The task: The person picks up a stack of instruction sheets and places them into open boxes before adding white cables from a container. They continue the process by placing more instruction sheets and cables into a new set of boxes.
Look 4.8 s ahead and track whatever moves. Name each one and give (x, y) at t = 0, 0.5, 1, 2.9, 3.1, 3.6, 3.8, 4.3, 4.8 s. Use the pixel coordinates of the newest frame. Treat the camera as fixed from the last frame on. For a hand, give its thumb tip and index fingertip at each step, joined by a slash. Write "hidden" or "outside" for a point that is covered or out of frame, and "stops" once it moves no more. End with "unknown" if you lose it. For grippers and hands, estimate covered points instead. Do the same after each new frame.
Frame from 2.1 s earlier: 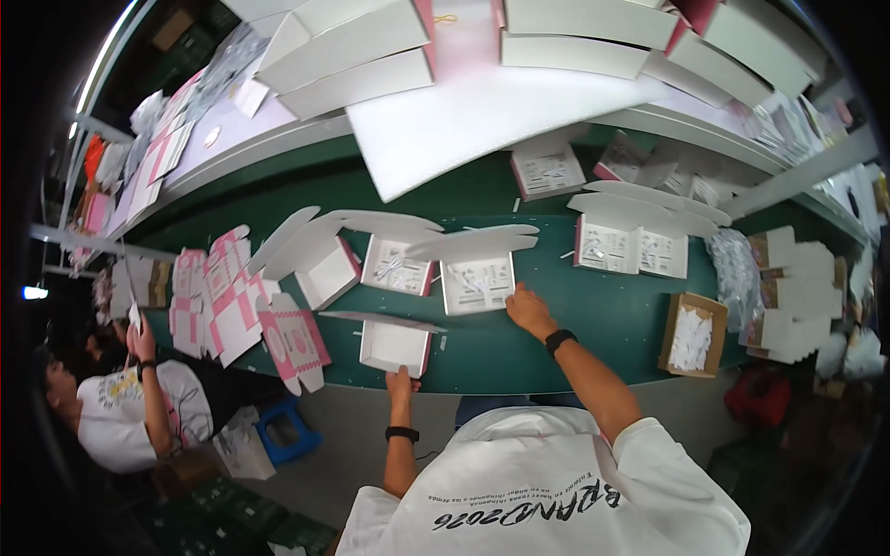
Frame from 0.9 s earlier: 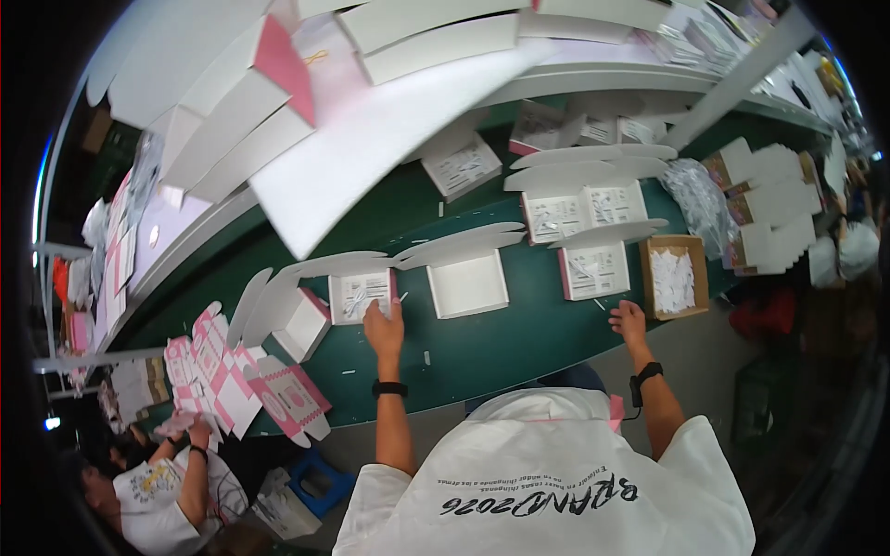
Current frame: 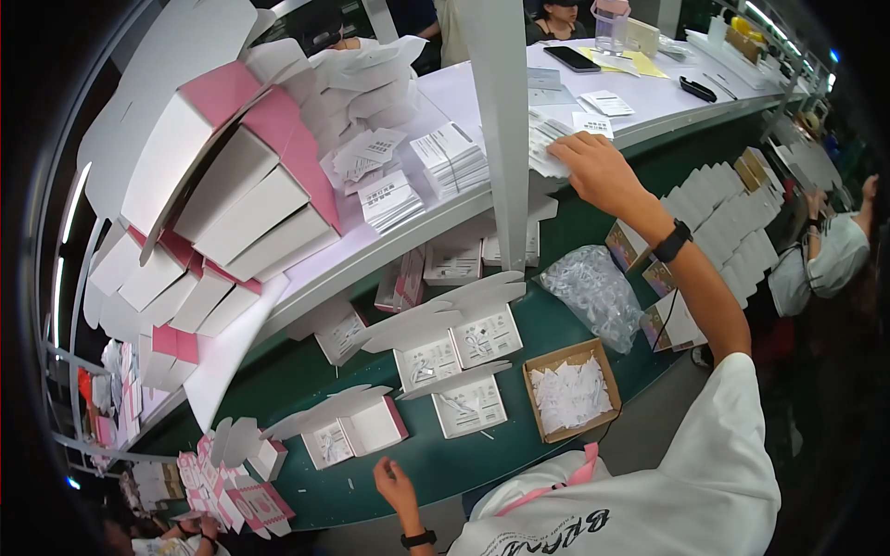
printed instruction sheet: (548, 142) (527, 133) (553, 257) (374, 427) stops
small white packet: hidden hidden hidden (559, 404) (576, 396) (567, 400) (502, 423) hidden hidden
left hand: (393, 463)/(387, 459) (516, 354)/(516, 344) (543, 307)/(560, 298) (551, 411)/(550, 406) (573, 398)/(570, 390) (559, 406)/(562, 406) (494, 427)/(500, 425) (398, 448)/(403, 446) (496, 434)/(501, 432)
right hand: (578, 168)/(553, 146) (555, 159)/(546, 148) (603, 305)/(598, 292) (567, 386)/(574, 380) (580, 387)/(580, 390) (583, 383)/(582, 386) (585, 384)/(586, 383) (615, 361)/(612, 361) (627, 312)/(627, 307)

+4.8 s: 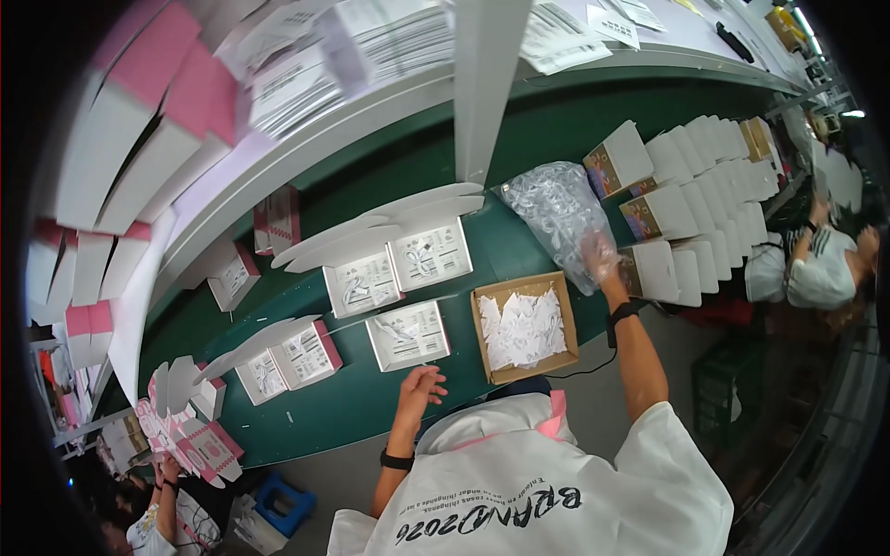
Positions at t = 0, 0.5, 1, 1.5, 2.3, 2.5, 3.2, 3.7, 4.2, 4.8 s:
bunch of white cables: hidden hidden hidden (593, 277) (601, 279) (603, 299) (462, 400) (386, 433) (456, 409) (615, 308)
coiled white cable: hidden hidden hidden hidden hidden hidden (448, 400) (297, 368) (306, 353) (306, 353)
left hand: (433, 372)/(438, 368) (477, 353)/(480, 350) (476, 352)/(479, 350) (481, 351)/(484, 350) (495, 340)/(498, 337) (506, 339)/(508, 336) (435, 403)/(444, 400) (302, 396)/(296, 384) (294, 385)/(287, 383) (292, 376)/(289, 385)
right hand: (588, 243)/(588, 237) (549, 230)/(570, 196) (562, 240)/(576, 215) (582, 261)/(579, 259) (590, 263)/(589, 262) (608, 286)/(602, 286) (459, 378)/(447, 379) (383, 412)/(375, 409) (460, 392)/(454, 387) (619, 291)/(613, 289)

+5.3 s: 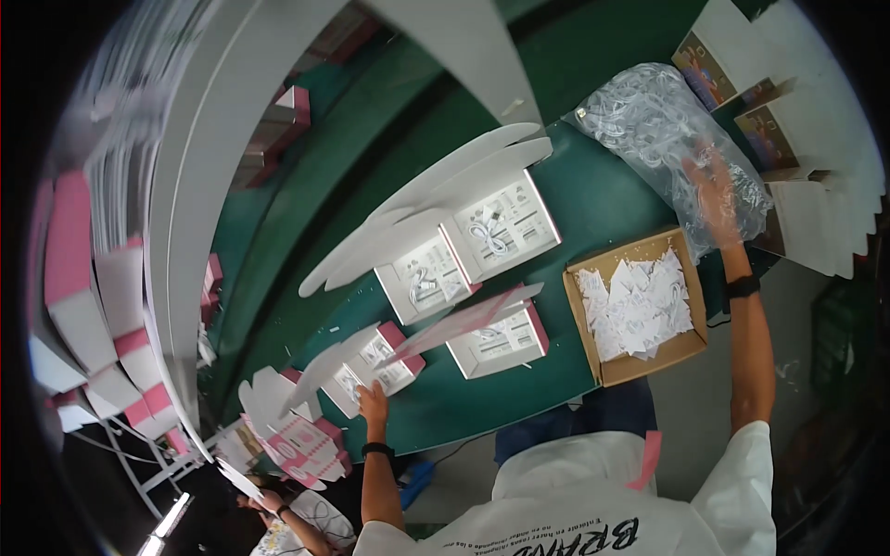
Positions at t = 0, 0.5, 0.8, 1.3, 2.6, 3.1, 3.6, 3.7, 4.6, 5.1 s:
open pink and white box: (496, 341) (496, 341) (496, 341) (496, 341) (503, 332) (505, 344) (474, 348) (480, 347) (462, 249) (445, 125)
open pink and white box: (389, 360) (389, 360) (389, 360) (383, 362) hidden (300, 244) (300, 244) (300, 244) hidden hidden
open pink and white box: (348, 386) (348, 390) (349, 387) (341, 397) hidden (270, 289) (270, 289) (270, 289) hidden hidden
open pink and white box: (423, 279) (423, 279) (423, 279) (423, 279) (423, 279) (423, 279) (423, 279) (423, 279) (395, 206) hidden
open pink and white box: (503, 227) (503, 227) (503, 227) (503, 227) (503, 227) (503, 227) (503, 227) (503, 227) (667, 188) (593, 88)
left hand: (375, 381)/(364, 388) (376, 381)/(362, 386) (383, 380)/(372, 387) (391, 378)/(397, 376) (392, 295)/(374, 276) (429, 357)/(409, 338) (441, 337)/(424, 309) (444, 337)/(429, 311) (414, 252)/(416, 248) (411, 160)/(411, 155)
right hand: (689, 162)/(693, 142) (738, 201)/(739, 184) (709, 308)/(709, 294) (552, 338)/(574, 317) (543, 348)/(562, 321) (547, 347)/(561, 321) (583, 266)/(595, 244) (579, 230)/(593, 213) (717, 212)/(720, 227) (600, 72)/(613, 73)

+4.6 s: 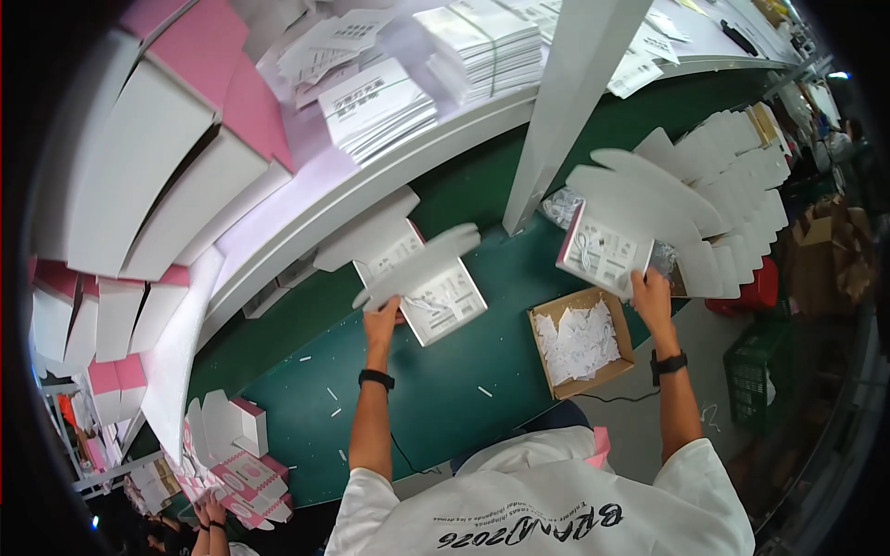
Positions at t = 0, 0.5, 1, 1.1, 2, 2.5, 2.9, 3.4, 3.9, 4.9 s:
open pink and white box: (441, 299) (441, 198) stops
open pink and white box: (606, 253) (559, 201) (516, 159) stops
open pink and white box: (245, 427) (245, 427) (245, 427) (245, 427) (245, 427) (245, 427) (245, 427) (253, 407) (382, 338) (400, 330)
open pink and white box: (254, 475) (254, 475) (254, 475) (254, 475) (254, 475) (254, 475) (254, 475) (254, 475) (254, 475) (297, 440)
open pink and white box: hidden hidden hidden hidden hidden (268, 520) (268, 520) (269, 502) (346, 466) (343, 398)
cardboard tray of white packets: (581, 342) (581, 342) (581, 342) (581, 342) (561, 316) (581, 304) stops
left hand: (396, 298)/(395, 296) (410, 220)/(405, 216) (263, 309)/(254, 295) (257, 299)/(246, 286) (516, 343)/(505, 325) (452, 423)/(432, 413) (302, 512)/(294, 523) (314, 487)/(307, 482) (390, 450)/(373, 430) (334, 407)/(333, 400)
right hand: (636, 270)/(637, 281) (559, 176)/(568, 177) (594, 170)/(592, 172) (600, 207)/(594, 210) (571, 356)/(578, 352) (579, 354)/(573, 354) (441, 407)/(439, 405) (279, 421)/(274, 416) (411, 362)/(405, 356) (378, 374)/(383, 364)

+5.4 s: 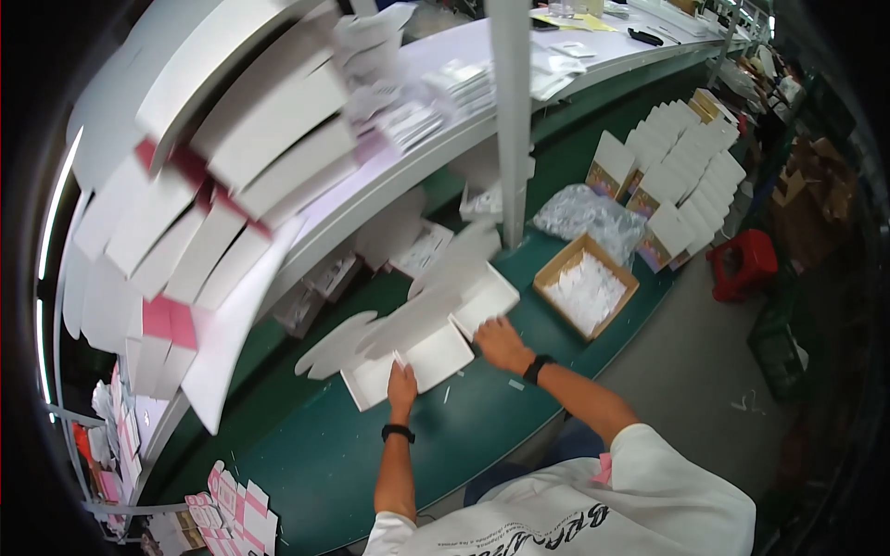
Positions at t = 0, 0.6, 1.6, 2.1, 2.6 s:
open pink and white box: (483, 297) (510, 321) stops
open pink and white box: (373, 378) (398, 369) stops
stack of instruction sheets: (553, 72) (553, 72) (534, 48) (626, 174) (569, 342)
left hand: (408, 365)/(400, 362) (529, 284)/(519, 277) (531, 100)/(545, 109) (596, 196)/(593, 192) (541, 364)/(545, 356)
right hand: (486, 346)/(480, 339) (544, 98)/(524, 80) (538, 75)/(524, 72) (650, 179)/(650, 170) (593, 320)/(599, 331)

